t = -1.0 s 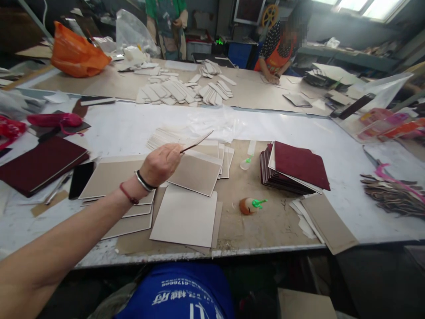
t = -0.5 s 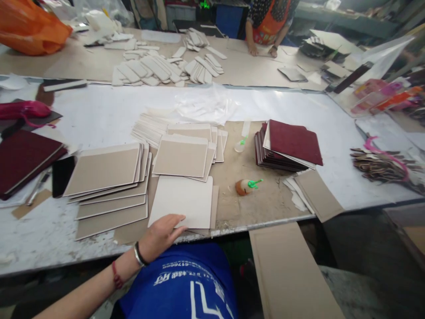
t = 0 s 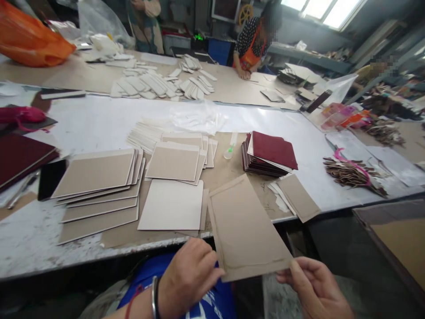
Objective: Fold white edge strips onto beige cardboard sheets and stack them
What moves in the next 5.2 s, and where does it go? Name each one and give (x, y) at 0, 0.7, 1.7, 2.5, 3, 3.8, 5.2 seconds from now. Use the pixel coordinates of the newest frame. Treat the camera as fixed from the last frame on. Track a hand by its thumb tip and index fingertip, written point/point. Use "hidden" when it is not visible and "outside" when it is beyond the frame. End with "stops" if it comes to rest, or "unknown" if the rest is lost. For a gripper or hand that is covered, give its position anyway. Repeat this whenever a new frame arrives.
plain beige cardboard sheet: (246, 229) (193, 216) (171, 207) (172, 214) (172, 212) (175, 215) (177, 213)
left hand: (222, 268)/(219, 263) (159, 248)/(160, 252) (145, 198)/(141, 208) (145, 207)/(142, 216) (142, 204)/(139, 212) (148, 207)/(144, 216) (150, 210)/(148, 215)
right hand: (292, 265)/(293, 264) (225, 228)/(224, 220) (200, 204)/(199, 211) (201, 208)/(201, 215) (201, 205)/(201, 213) (203, 208)/(203, 217) (201, 212)/(204, 213)

